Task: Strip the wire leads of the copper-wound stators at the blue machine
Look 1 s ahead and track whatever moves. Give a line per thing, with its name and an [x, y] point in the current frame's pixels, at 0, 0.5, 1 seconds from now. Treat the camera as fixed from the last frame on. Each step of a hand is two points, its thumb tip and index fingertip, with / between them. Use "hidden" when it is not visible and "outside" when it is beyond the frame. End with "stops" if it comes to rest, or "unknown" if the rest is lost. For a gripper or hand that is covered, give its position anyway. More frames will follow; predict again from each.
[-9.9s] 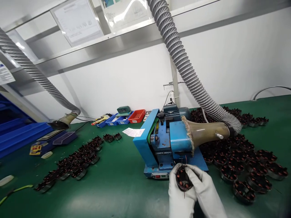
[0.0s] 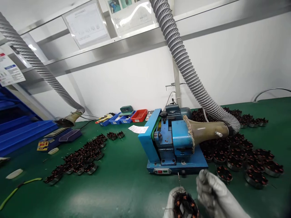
right hand: [204, 174]/[202, 183] [205, 167]/[201, 164] [195, 162]/[193, 160]

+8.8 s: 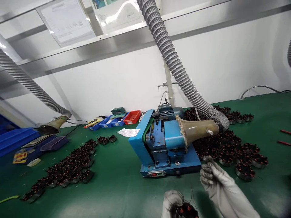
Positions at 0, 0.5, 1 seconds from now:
right hand: [205, 168]/[201, 163] [203, 165]/[203, 161] [177, 157]/[175, 157]

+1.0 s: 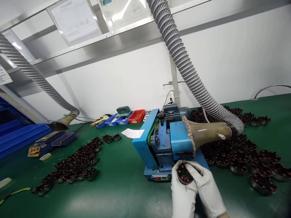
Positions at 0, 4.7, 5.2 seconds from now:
copper-wound black stator: [185, 173] [93, 177] [93, 177]
copper-wound black stator: [221, 160] hidden outside

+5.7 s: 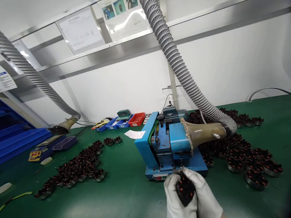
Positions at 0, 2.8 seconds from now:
left hand: [187, 187]/[178, 177] [192, 189]/[179, 173]
right hand: [184, 169]/[182, 172] [184, 180]/[183, 170]

